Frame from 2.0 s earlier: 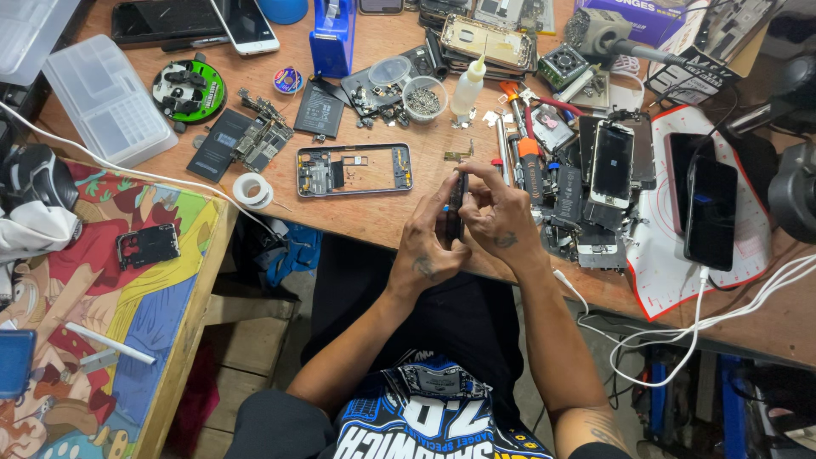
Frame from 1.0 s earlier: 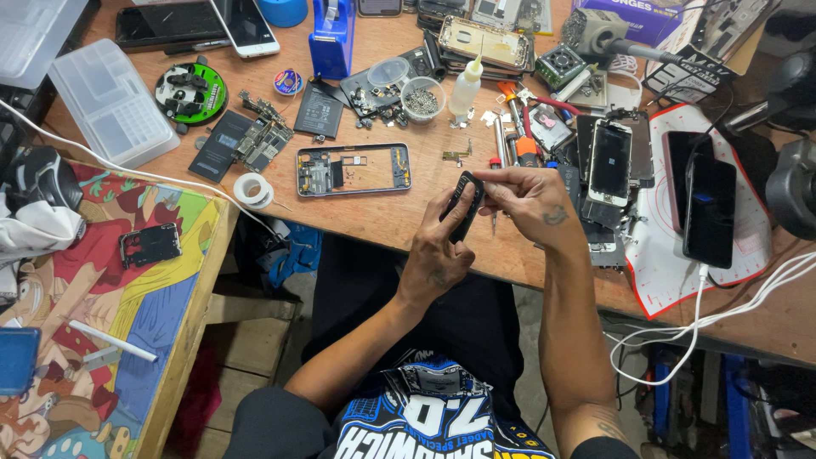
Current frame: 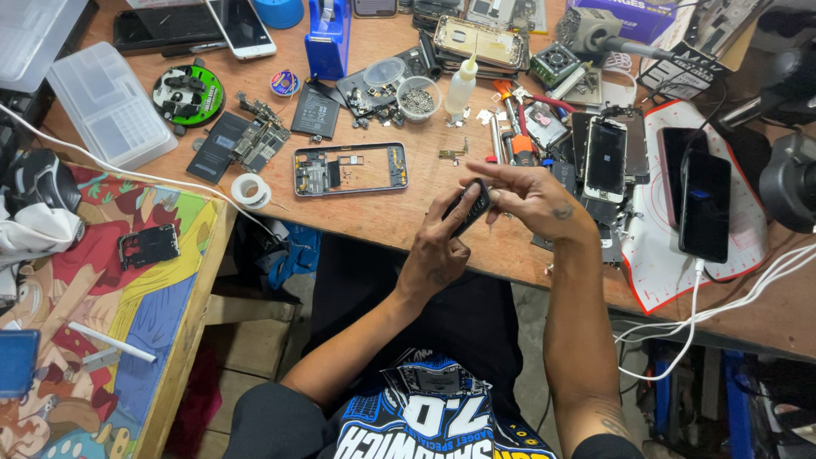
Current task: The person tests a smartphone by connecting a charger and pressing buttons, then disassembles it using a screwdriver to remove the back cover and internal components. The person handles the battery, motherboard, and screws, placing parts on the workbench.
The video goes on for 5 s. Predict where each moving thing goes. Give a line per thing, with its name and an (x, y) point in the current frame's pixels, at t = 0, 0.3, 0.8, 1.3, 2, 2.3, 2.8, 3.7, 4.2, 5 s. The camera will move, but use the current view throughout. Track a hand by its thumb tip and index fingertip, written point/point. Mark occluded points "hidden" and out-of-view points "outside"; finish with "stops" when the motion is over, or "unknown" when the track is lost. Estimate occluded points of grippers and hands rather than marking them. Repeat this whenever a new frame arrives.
black phone front housing with keypad: (469, 205) (470, 207) (472, 205) (462, 204) (460, 201) (464, 203) (462, 202) (442, 190) stops
gray phone back frame: (467, 205) (468, 206) (470, 205) (458, 203) (453, 202) (457, 203) (458, 201) (437, 186) stops
left hand: (453, 244)/(476, 186) (454, 243)/(478, 186) (454, 244)/(483, 191) (453, 241)/(462, 167) (452, 238)/(465, 171) (452, 238)/(463, 172) (447, 228)/(457, 179) (427, 195)/(430, 167) (430, 171)/(425, 171) (447, 181)/(432, 176)
right hand: (489, 194)/(471, 165) (491, 191)/(472, 179) (496, 184)/(474, 182) (480, 195)/(473, 165) (481, 181)/(473, 168) (487, 183)/(477, 169) (475, 182)/(475, 166) (454, 222)/(459, 183) (464, 223)/(456, 199) (451, 212)/(453, 187)

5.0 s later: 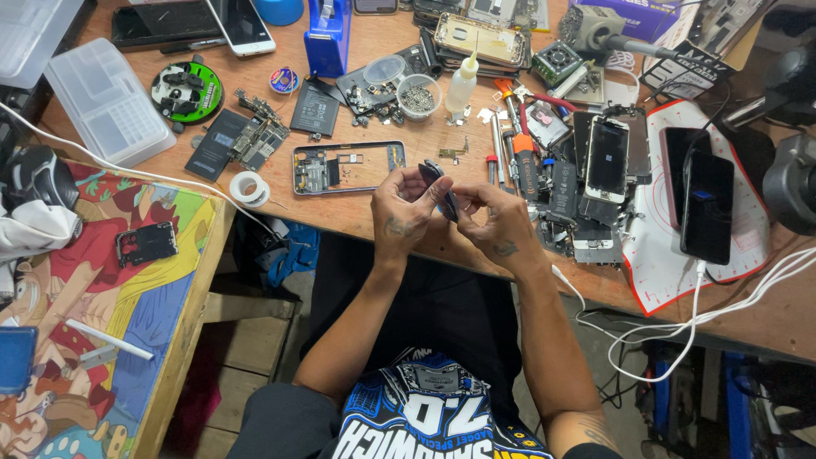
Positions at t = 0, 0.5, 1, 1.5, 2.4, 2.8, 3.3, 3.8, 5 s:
black phone front housing with keypad: (440, 191) (439, 191) (434, 190) (421, 191) (425, 194) (431, 203) (432, 206) stops
gray phone back frame: (442, 191) (438, 192) (441, 186) (455, 180) (424, 168) stops
green circuit board with small screen: hidden hidden (436, 194) (421, 190) (425, 194) (431, 203) (432, 205) (435, 208) (434, 211)
left hand: (449, 180)/(434, 175) (445, 179)/(433, 170) (424, 169)/(441, 168) (395, 161)/(433, 167) (406, 174)/(441, 178) (416, 182)/(443, 185) (421, 184)/(446, 193) (423, 188)/(449, 198) (425, 190)/(443, 200)
right hand: (453, 211)/(455, 186) (451, 213)/(455, 185) (450, 224)/(452, 209) (466, 206)/(470, 193) (471, 193)/(480, 184) (448, 187)/(456, 176) (441, 191)/(451, 171) (443, 195)/(461, 183) (449, 194)/(461, 184)

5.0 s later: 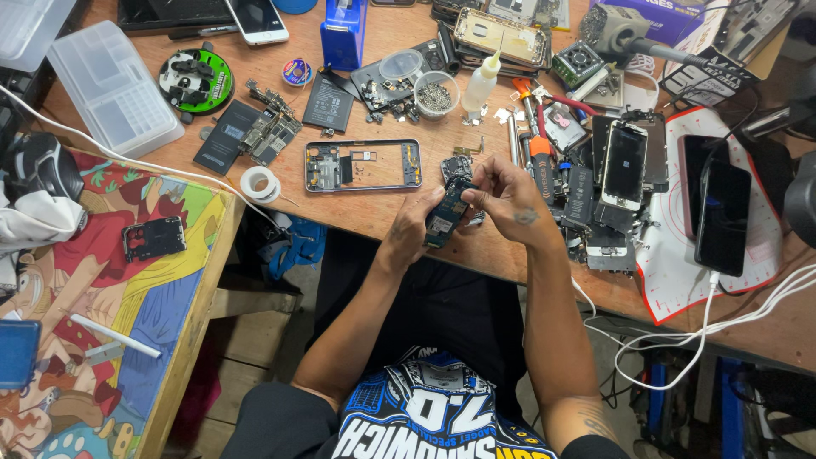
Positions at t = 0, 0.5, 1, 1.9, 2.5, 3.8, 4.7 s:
black phone front housing with keypad: (446, 213) (440, 209) (440, 211) (442, 205) (446, 208) (439, 189) (433, 189)
green circuit board with small screen: (446, 212) (441, 208) (442, 209) (444, 205) (448, 207) (461, 202) (454, 199)
left hand: (438, 189)/(456, 200) (424, 184)/(458, 185) (425, 187)/(455, 185) (429, 183)/(462, 184) (438, 182)/(462, 166) (427, 172)/(450, 154) (413, 164)/(445, 151)
right hand: (463, 195)/(475, 185) (470, 196)/(463, 177) (474, 196)/(464, 179) (466, 188)/(464, 173) (451, 187)/(470, 174) (469, 186)/(483, 167) (438, 225)/(435, 197)

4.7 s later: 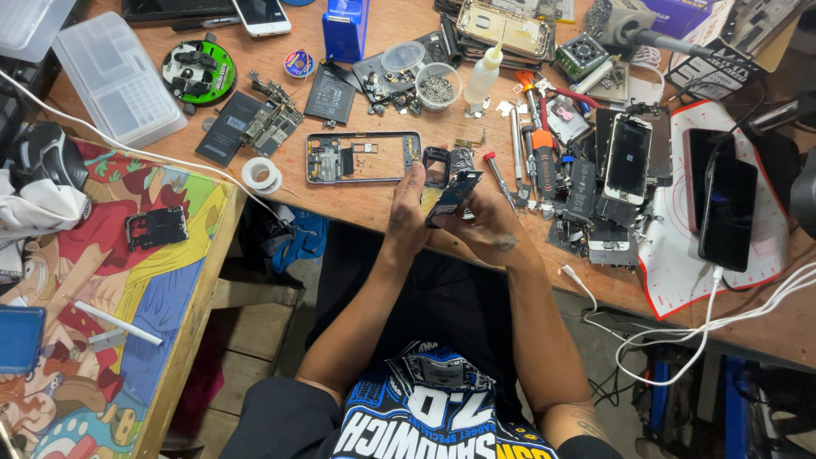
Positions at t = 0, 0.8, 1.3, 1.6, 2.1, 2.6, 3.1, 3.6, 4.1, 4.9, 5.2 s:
black phone front housing with keypad: (433, 186) (435, 189) (434, 188) (420, 187) (393, 170) (357, 150) (432, 158) (489, 148) (546, 149) (537, 162) (537, 162)
green circuit board with small screen: (454, 196) (484, 166) (489, 175) (492, 180) (473, 184) (492, 184) (487, 188) (520, 198) (529, 192) (490, 194) (483, 195)
left hand: (413, 161)/(445, 148) (410, 170)/(445, 168) (435, 194)/(446, 173) (425, 194)/(431, 169) (405, 182)/(390, 144) (379, 160)/(336, 113) (431, 171)/(428, 138) (489, 163)/(482, 130) (528, 158)/(539, 139) (480, 189)/(486, 159) (473, 194)/(477, 161)
right hand: (438, 223)/(435, 194) (468, 194)/(474, 162) (478, 190)/(480, 159) (503, 187)/(479, 152) (478, 186)/(455, 164) (495, 183)/(475, 164) (481, 190)/(472, 178) (515, 200)/(510, 185) (521, 196)/(521, 176) (483, 202)/(502, 168) (478, 204)/(506, 166)

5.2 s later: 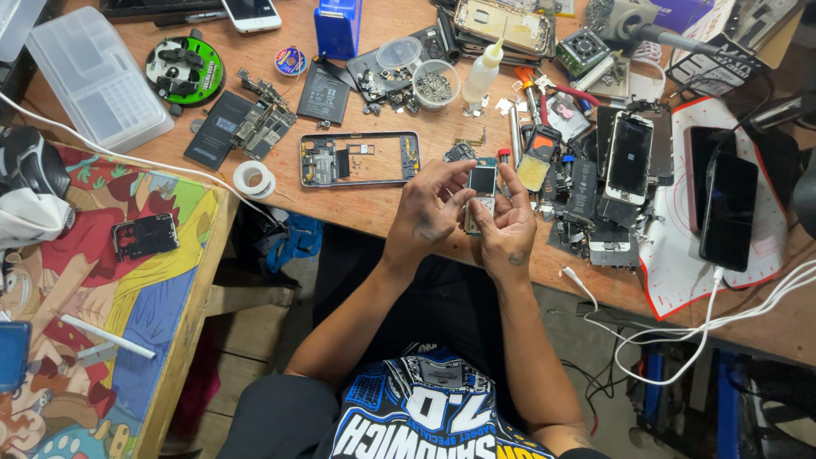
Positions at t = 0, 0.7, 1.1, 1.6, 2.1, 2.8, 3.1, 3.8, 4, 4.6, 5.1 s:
green circuit board with small screen: (479, 195) (477, 201) (467, 199) (463, 199) (462, 206) (465, 211) (467, 214) (463, 209) stops
left hand: (469, 194)/(473, 160) (468, 186)/(467, 174) (476, 201)/(469, 170) (450, 191)/(446, 170) (454, 193)/(452, 175) (457, 201)/(457, 181) (460, 205)/(461, 183) (455, 190)/(452, 179) (456, 188)/(453, 181) (457, 191)/(452, 184) (457, 189)/(448, 186)
right hand: (474, 204)/(502, 164) (469, 209)/(487, 188) (467, 204)/(483, 186) (464, 213)/(485, 186) (481, 192)/(481, 186) (485, 191)/(485, 190) (487, 191)/(488, 192) (482, 197)/(486, 194) (482, 198)/(485, 196) (478, 202)/(483, 201) (476, 205)/(481, 203)

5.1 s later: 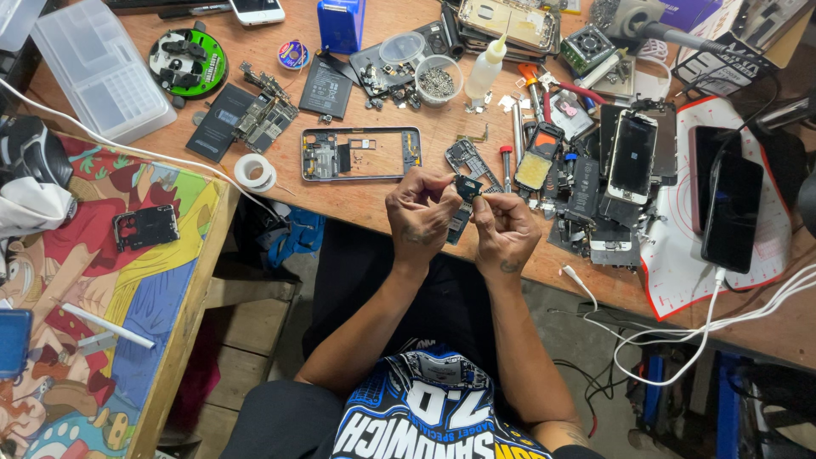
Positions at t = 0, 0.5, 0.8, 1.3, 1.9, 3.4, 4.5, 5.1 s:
green circuit board with small screen: (460, 209) (462, 207) (463, 204) (457, 209) (464, 200) (442, 183) (447, 191) (448, 193)
left hand: (459, 186)/(450, 182) (457, 184)/(455, 181) (455, 183)/(455, 172) (454, 180)/(461, 171) (469, 195)/(465, 168) (433, 192)/(438, 155) (437, 196)/(437, 191) (438, 199)/(431, 203)
right hand: (478, 201)/(483, 200) (482, 198)/(487, 196) (482, 198)/(488, 190) (471, 206)/(477, 179) (482, 196)/(487, 182) (448, 224)/(465, 196) (446, 228)/(473, 200) (449, 234)/(473, 208)

